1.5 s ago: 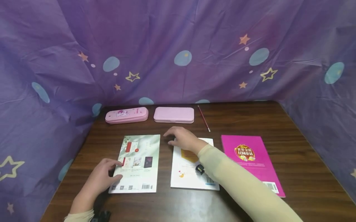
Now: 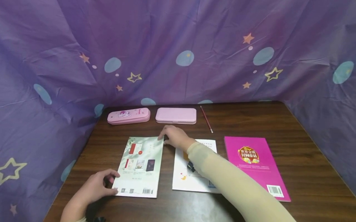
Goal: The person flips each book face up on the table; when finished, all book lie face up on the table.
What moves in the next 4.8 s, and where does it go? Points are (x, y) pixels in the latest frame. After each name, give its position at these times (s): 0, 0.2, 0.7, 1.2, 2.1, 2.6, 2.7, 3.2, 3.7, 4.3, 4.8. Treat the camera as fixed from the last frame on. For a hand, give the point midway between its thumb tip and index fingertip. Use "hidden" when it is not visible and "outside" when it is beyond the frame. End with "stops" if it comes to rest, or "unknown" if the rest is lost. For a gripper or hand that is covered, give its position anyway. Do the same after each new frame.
white magazine with dark picture on front and pale green back: (142, 165) (142, 165) (138, 162) (136, 152) (127, 137) (130, 139) (129, 141) (134, 151) (137, 161) stops
left hand: (126, 183) (126, 185) (127, 184) (117, 176) (102, 157) (101, 155) (101, 155) (108, 164) (113, 174) (113, 175) (117, 152)
right hand: (167, 141) (166, 140) (166, 138) (167, 134) (166, 120) (166, 121) (165, 124) (165, 135) (166, 142) (164, 147) (166, 161)

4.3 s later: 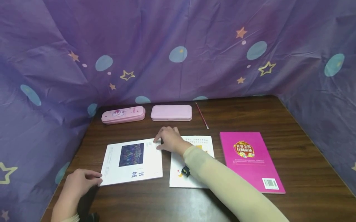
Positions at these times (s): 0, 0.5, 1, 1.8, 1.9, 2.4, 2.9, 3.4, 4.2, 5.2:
left hand: (109, 175) (112, 151) (116, 149) (111, 155) (111, 157) (111, 171) (114, 180) (118, 184) (143, 150) (179, 171)
right hand: (160, 145) (162, 159) (163, 173) (167, 160) (167, 158) (166, 146) (162, 138) (161, 139) (193, 143) (215, 141)

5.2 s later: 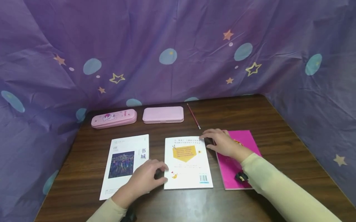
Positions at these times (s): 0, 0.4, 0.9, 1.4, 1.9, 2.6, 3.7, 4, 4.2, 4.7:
white children's book with orange bear cover: (187, 162) (187, 162) (187, 162) (186, 161) (186, 159) (181, 147) (178, 137) (181, 146) (181, 151) (184, 158)
left hand: (173, 173) (173, 180) (173, 181) (173, 180) (171, 178) (160, 163) (155, 154) (158, 158) (161, 162) (164, 171)
right hand: (208, 141) (207, 140) (205, 140) (205, 141) (207, 140) (207, 129) (209, 119) (208, 128) (207, 134) (206, 142)

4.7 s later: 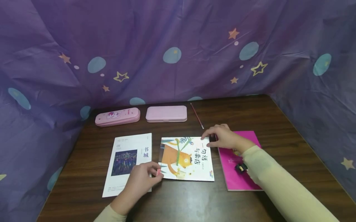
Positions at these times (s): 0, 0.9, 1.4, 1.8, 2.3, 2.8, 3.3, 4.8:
left hand: (167, 170) (167, 151) (169, 142) (168, 143) (165, 152) (166, 167) (171, 177) (213, 173)
right hand: (209, 142) (212, 157) (213, 171) (214, 171) (216, 158) (215, 147) (209, 139) (250, 133)

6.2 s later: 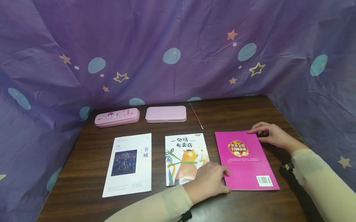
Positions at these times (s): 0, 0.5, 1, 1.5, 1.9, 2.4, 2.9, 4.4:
magenta fairy tale book: (245, 158) (245, 157) (245, 151) (247, 141) (245, 135) (246, 145) (247, 154) (246, 156)
left hand: (232, 181) (228, 178) (225, 173) (224, 161) (226, 154) (226, 159) (227, 167) (217, 145)
right hand: (255, 136) (259, 137) (263, 134) (269, 121) (268, 115) (268, 126) (263, 134) (269, 152)

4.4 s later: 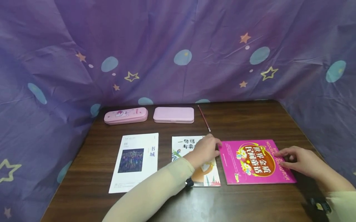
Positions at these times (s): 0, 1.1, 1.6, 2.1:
left hand: (225, 148) (224, 154) (229, 169) (237, 179)
right hand: (279, 159) (288, 164) (280, 148) (270, 139)

